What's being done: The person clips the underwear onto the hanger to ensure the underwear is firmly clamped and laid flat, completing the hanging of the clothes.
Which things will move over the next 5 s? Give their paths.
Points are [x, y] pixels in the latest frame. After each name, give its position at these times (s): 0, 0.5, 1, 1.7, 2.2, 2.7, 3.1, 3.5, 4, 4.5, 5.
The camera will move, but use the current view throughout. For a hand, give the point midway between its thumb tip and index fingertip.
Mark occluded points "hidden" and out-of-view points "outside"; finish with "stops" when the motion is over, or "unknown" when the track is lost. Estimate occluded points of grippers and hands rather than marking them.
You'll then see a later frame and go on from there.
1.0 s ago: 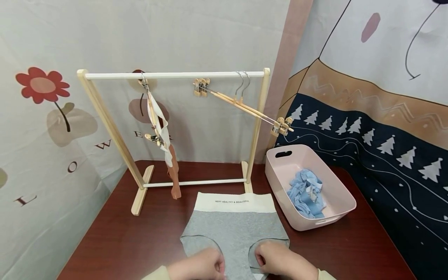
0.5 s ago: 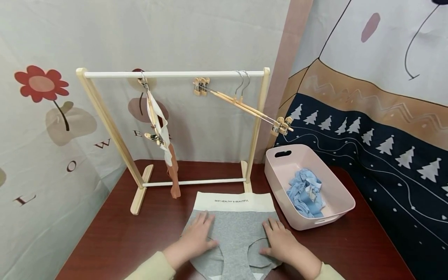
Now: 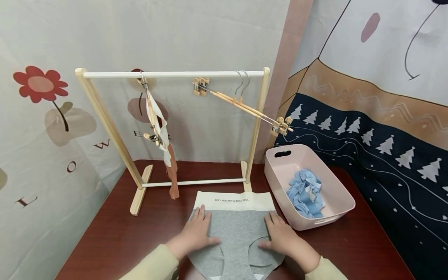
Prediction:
wooden clip hanger: [235, 103] [235, 103] [235, 103] [235, 103] [235, 103] [235, 104] [234, 103] [232, 103] [224, 102] [230, 128] [237, 161]
left hand: [209, 226] [209, 215] [208, 214] [178, 209] [109, 161] [111, 140] [113, 146] stops
right hand: [255, 231] [249, 217] [251, 218] [246, 197] [242, 140] [244, 110] [247, 112] [244, 111] [240, 109] [244, 134] [250, 168]

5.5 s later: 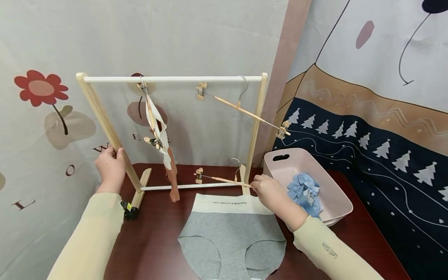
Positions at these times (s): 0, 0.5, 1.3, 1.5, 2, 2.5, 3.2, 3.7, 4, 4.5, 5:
wooden clip hanger: [235, 183] [232, 192] [233, 194] [233, 194] [235, 195] stops
left hand: [113, 148] [113, 148] [112, 147] [112, 148] [112, 148] [113, 149] [152, 206] [183, 206] [186, 205] stops
right hand: [247, 188] [242, 197] [243, 198] [243, 198] [245, 199] [247, 198] [248, 201] [224, 194] [211, 192] [195, 193] [196, 197]

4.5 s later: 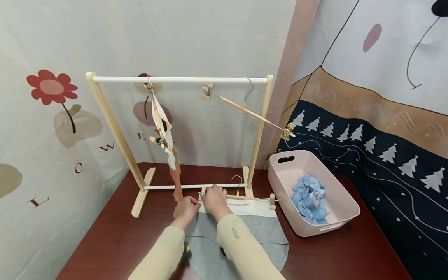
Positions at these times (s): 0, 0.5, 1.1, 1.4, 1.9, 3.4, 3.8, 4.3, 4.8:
left hand: [191, 205] [192, 205] [192, 205] [192, 205] [192, 201] [194, 192] stops
right hand: [198, 193] [199, 197] [196, 192] [195, 190] [195, 185] stops

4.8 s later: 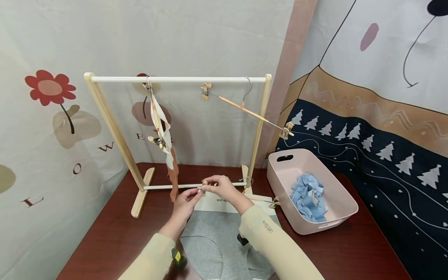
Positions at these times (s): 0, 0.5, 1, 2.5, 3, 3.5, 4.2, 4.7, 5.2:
gray underwear with white waistband: [228, 233] [230, 232] [233, 233] [235, 234] stops
wooden clip hanger: [241, 195] [237, 193] [236, 195] [235, 196] [235, 196] [235, 198] [230, 192] [230, 189] [227, 185]
left hand: [195, 191] [193, 191] [192, 192] [251, 195] [251, 199] [252, 202] [253, 183] [256, 172] [252, 168]
right hand: [196, 185] [211, 188] [245, 213] [264, 211] [263, 211] [264, 210] [259, 210] [253, 201] [253, 201]

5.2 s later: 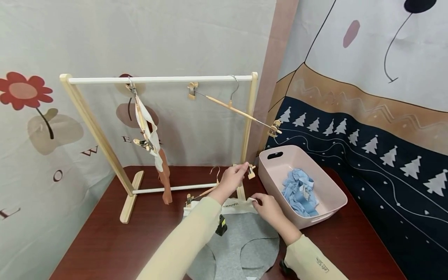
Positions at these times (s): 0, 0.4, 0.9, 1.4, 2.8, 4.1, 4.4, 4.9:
right hand: [245, 201] [245, 200] [247, 189] [247, 186] [245, 186] [248, 184] stops

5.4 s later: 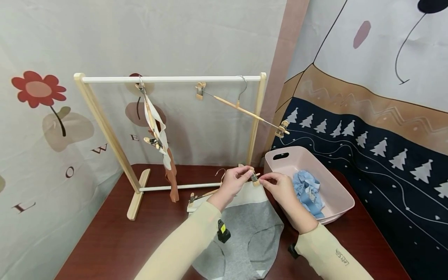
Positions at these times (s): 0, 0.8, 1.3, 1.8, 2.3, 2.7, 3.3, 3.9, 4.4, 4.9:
gray underwear with white waistband: [237, 229] [233, 233] [229, 235] [228, 235] [224, 236] [224, 236] [225, 236] [224, 229] [225, 200] [221, 158]
wooden clip hanger: [223, 188] [225, 193] [224, 197] [225, 199] [224, 199] [224, 199] [225, 200] [225, 187] [225, 166] [221, 129]
left hand: [247, 170] [240, 189] [185, 220] [126, 190] [108, 157] [115, 153] stops
right hand: [254, 181] [257, 189] [257, 195] [256, 198] [238, 196] [224, 196] [219, 200] [218, 186] [219, 165] [213, 126]

